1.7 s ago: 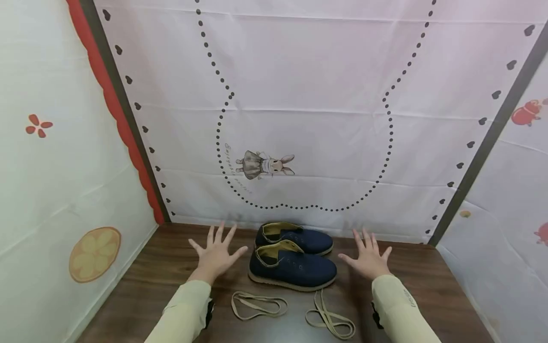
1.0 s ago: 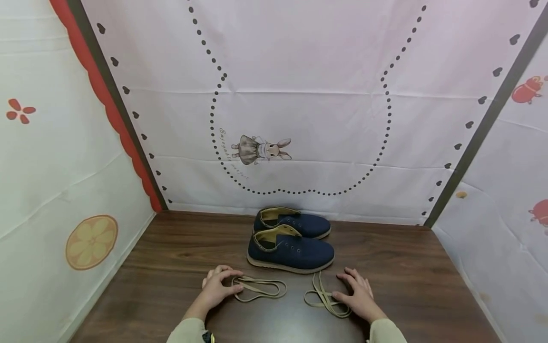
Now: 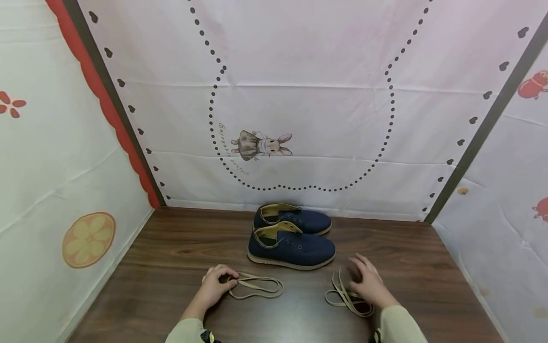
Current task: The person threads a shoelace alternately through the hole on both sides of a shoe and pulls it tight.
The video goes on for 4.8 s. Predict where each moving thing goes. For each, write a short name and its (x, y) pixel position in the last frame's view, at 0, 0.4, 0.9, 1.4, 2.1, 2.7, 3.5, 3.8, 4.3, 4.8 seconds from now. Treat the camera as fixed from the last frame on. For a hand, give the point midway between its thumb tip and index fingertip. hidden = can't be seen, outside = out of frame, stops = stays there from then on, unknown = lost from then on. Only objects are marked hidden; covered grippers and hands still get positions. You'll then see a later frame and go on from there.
navy blue shoe: (291, 248) (289, 248) (289, 250) (287, 264) (287, 277) (286, 275) stops
beige shoelace: (257, 285) (254, 286) (254, 286) (253, 287) (260, 307) (236, 314) (241, 313) stops
left hand: (228, 277) (227, 279) (228, 280) (224, 281) (250, 284) (281, 284) (288, 284) (287, 284) (287, 281) (278, 278)
right hand: (332, 269) (298, 250) (298, 256) (299, 267) (297, 282) (297, 270) (291, 278) stops

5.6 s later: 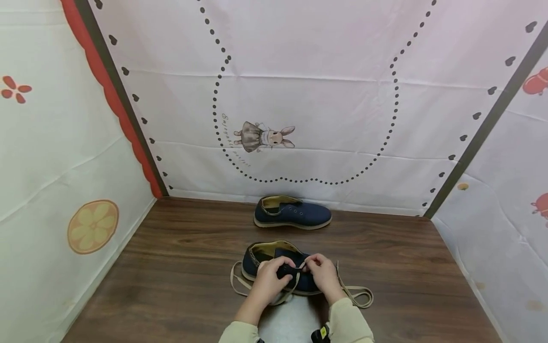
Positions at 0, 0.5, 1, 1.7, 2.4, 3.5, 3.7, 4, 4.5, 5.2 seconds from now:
beige shoelace: (283, 299) (288, 291) (294, 279) (302, 267) (299, 267) (305, 262) (301, 264) (299, 258) (297, 272) (294, 276)
left hand: (282, 269) (283, 270) (283, 270) (283, 270) (283, 271) (281, 266) (281, 265) (280, 267) (251, 274) unknown
right hand: (295, 260) (289, 264) (298, 253) (302, 251) (285, 270) (332, 223) (310, 231) (287, 267) (294, 263) (293, 262)

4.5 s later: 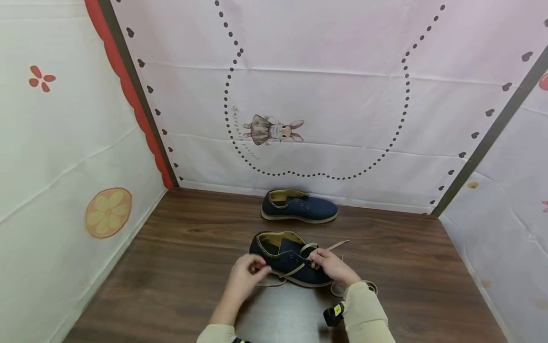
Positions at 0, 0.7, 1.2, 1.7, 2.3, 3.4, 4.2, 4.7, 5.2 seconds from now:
right hand: (300, 255) (298, 254) (302, 248) (312, 246) (328, 248) (289, 254) (290, 246) (287, 242) (288, 248)

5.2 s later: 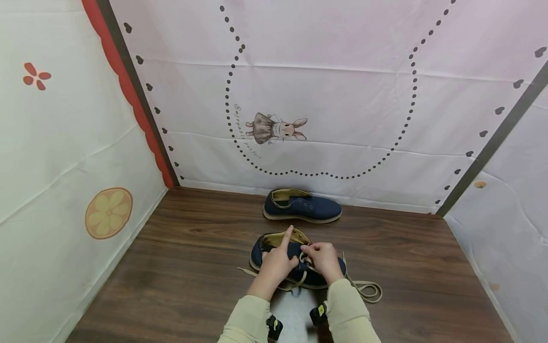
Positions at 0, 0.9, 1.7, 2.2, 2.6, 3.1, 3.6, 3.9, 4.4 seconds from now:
beige shoelace: (306, 267) (304, 264) (305, 268) (309, 262) (309, 254) (304, 253) (304, 252) (305, 257) (305, 253)
left hand: (283, 240) (283, 243) (283, 248) (283, 248) (283, 245) (283, 244) (281, 243) (278, 246) (278, 253)
right hand: (292, 249) (291, 245) (297, 238) (296, 241) (321, 209) (342, 181) (332, 189) (296, 231) (291, 271)

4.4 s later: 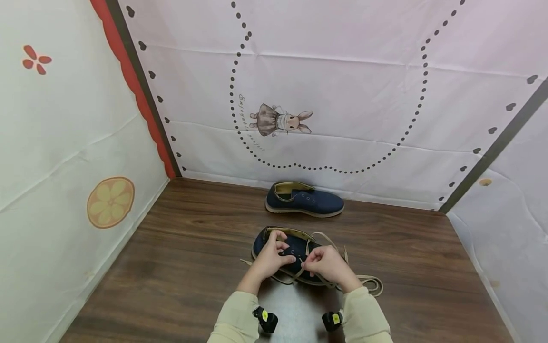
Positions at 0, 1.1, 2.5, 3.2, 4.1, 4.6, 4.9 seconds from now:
left hand: (280, 247) (285, 246) (271, 230) (234, 213) (222, 221) (237, 256) (278, 277)
right hand: (293, 265) (310, 244) (312, 258) stops

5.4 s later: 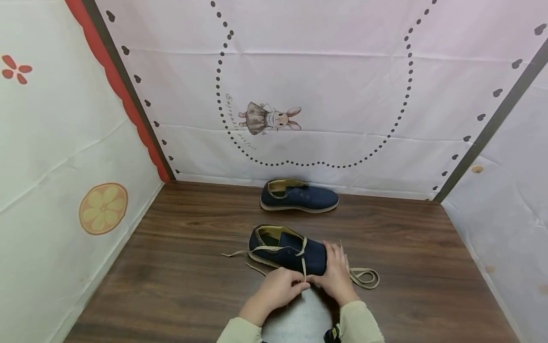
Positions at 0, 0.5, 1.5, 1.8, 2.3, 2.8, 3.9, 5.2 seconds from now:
beige shoelace: (303, 255) (298, 258) (290, 264) (304, 253) (302, 252) (302, 250) (297, 241) (290, 244)
left hand: (294, 285) (249, 274) (272, 240) (277, 228) (284, 236) (286, 236) (224, 209) (212, 232)
right hand: (304, 257) (303, 256) (271, 239) (295, 211) (290, 229) (286, 229) (300, 256) (301, 257)

